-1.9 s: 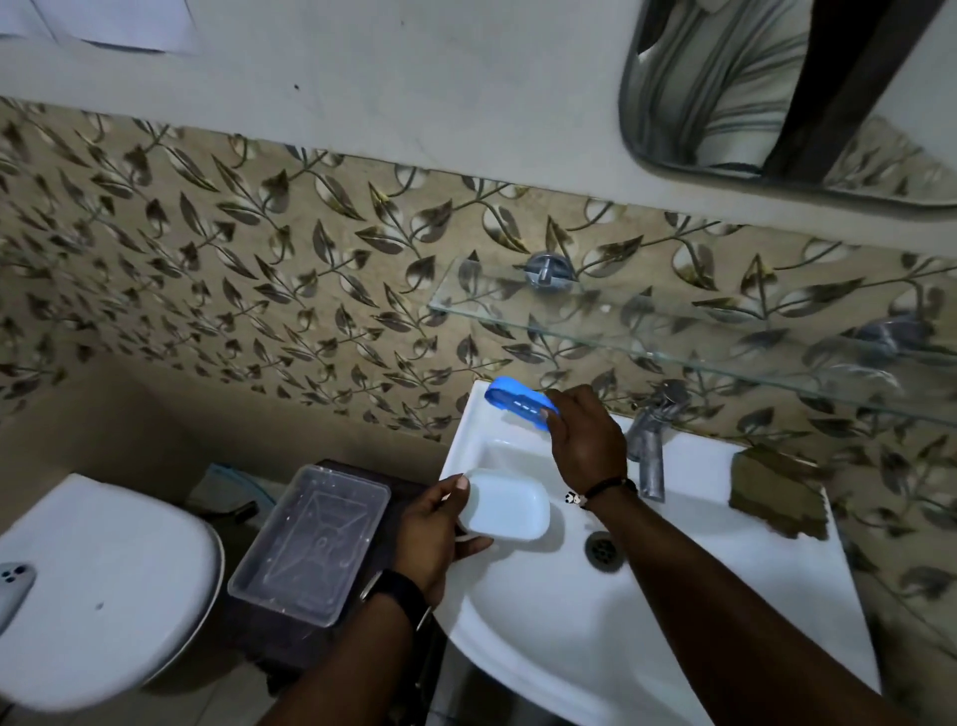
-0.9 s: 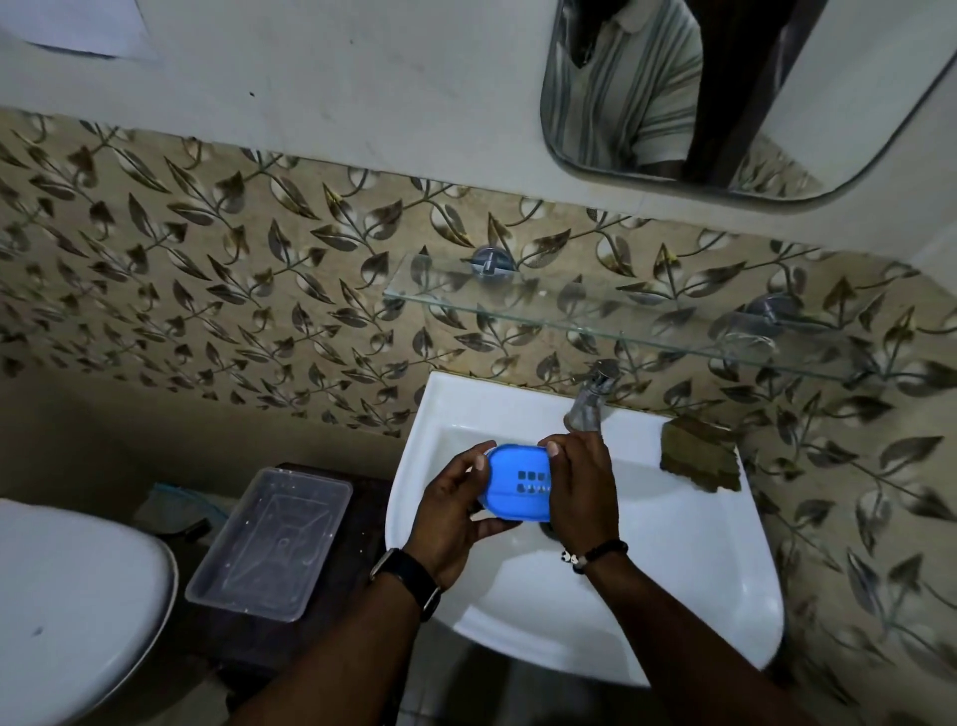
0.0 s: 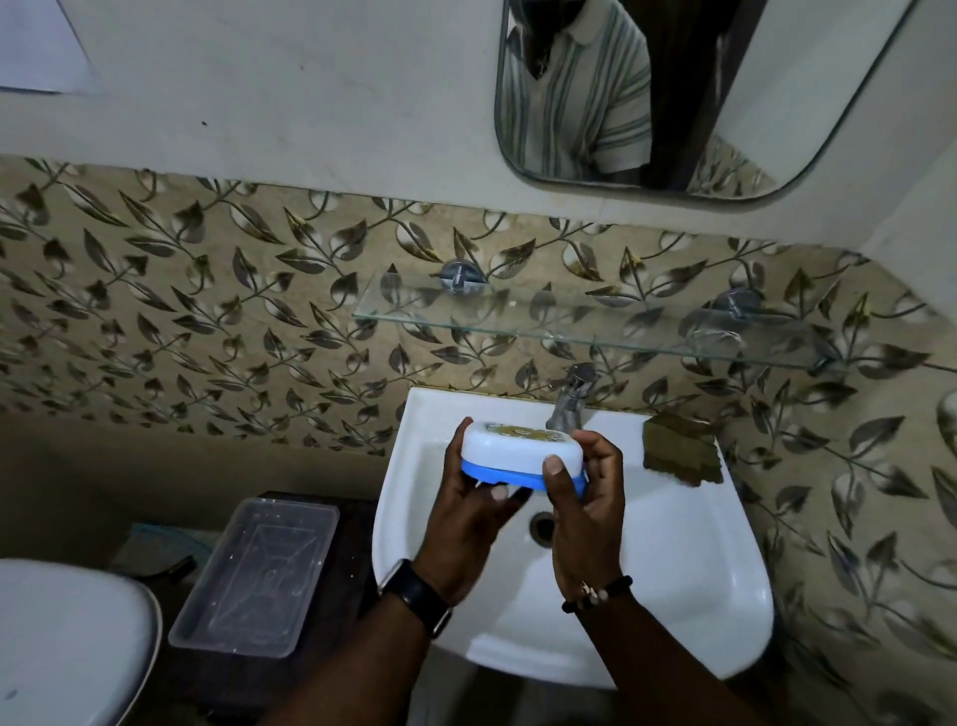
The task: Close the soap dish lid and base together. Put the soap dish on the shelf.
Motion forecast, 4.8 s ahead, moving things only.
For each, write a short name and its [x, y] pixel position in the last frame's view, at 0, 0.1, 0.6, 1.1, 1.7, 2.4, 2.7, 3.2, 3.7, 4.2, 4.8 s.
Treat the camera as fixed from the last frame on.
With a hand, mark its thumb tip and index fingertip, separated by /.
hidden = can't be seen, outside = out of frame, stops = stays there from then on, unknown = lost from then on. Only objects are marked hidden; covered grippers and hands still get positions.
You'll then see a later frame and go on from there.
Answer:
blue soap dish base: [519, 477] [518, 486] [506, 467] [511, 461] [509, 469] [498, 480] [496, 469] [580, 312] [597, 307] [592, 324] [587, 322]
white soap dish lid with yellow pattern: [522, 446] [517, 450] [516, 428] [516, 426] [510, 438] [500, 444] [505, 431] [607, 273] [616, 272] [607, 292] [606, 293]
left hand: [519, 491]/[486, 423] [528, 481]/[495, 432] [510, 447]/[488, 406] [505, 437]/[488, 402] [479, 416]/[488, 418] [470, 415]/[480, 419] [466, 400]/[475, 401] [577, 261]/[580, 258] [598, 275]/[582, 260] [593, 291]/[572, 281] [567, 306]/[544, 288]
right hand: [551, 460]/[573, 435] [540, 467]/[567, 439] [543, 451]/[563, 420] [523, 475]/[545, 413] [546, 475]/[530, 414] [526, 418]/[519, 419] [496, 428]/[519, 402] [598, 317]/[639, 267] [613, 308]/[649, 256] [605, 326]/[638, 273] [623, 336]/[679, 270]

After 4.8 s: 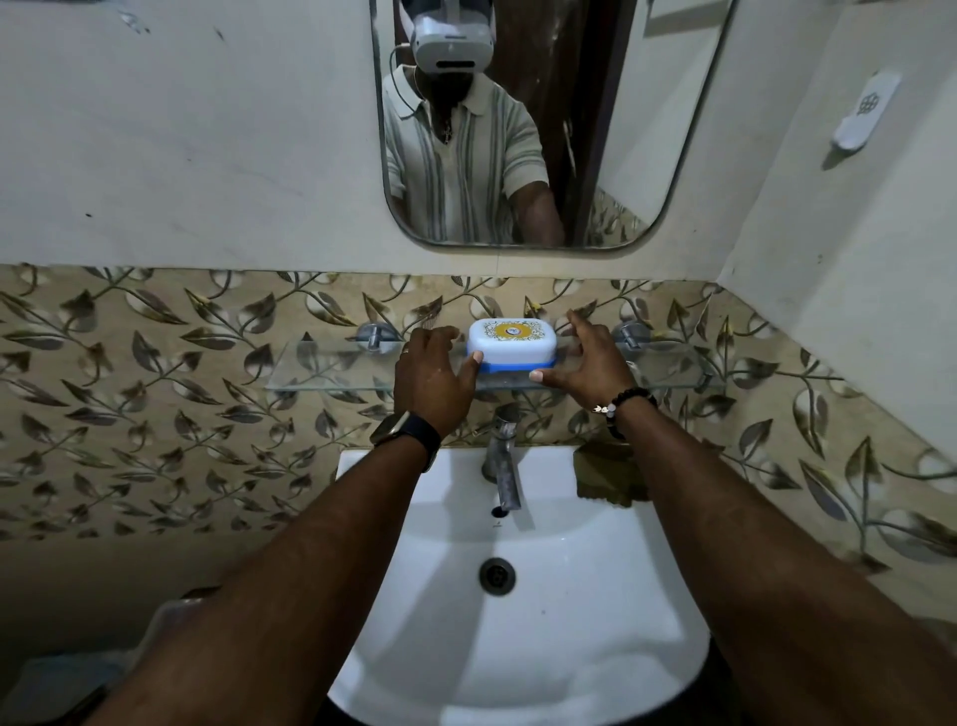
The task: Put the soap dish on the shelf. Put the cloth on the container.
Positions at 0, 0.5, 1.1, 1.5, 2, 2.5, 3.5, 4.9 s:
olive-brown cloth: [607, 473] [607, 473] [607, 473] [611, 462] [621, 460] [632, 474] [109, 562] [197, 631]
left hand: [475, 356]/[454, 341] [527, 412]/[521, 416] [613, 494]/[613, 483] [585, 480]/[583, 472] [617, 462]/[608, 470] [616, 456]/[618, 444] [43, 589]/[19, 583] [177, 647]/[175, 626]
right hand: [533, 377]/[573, 311] [598, 406]/[608, 381] [652, 487]/[647, 460] [623, 498]/[623, 460] [621, 499]/[613, 473] [650, 459]/[638, 457] [116, 508]/[128, 521] [217, 638]/[234, 611]

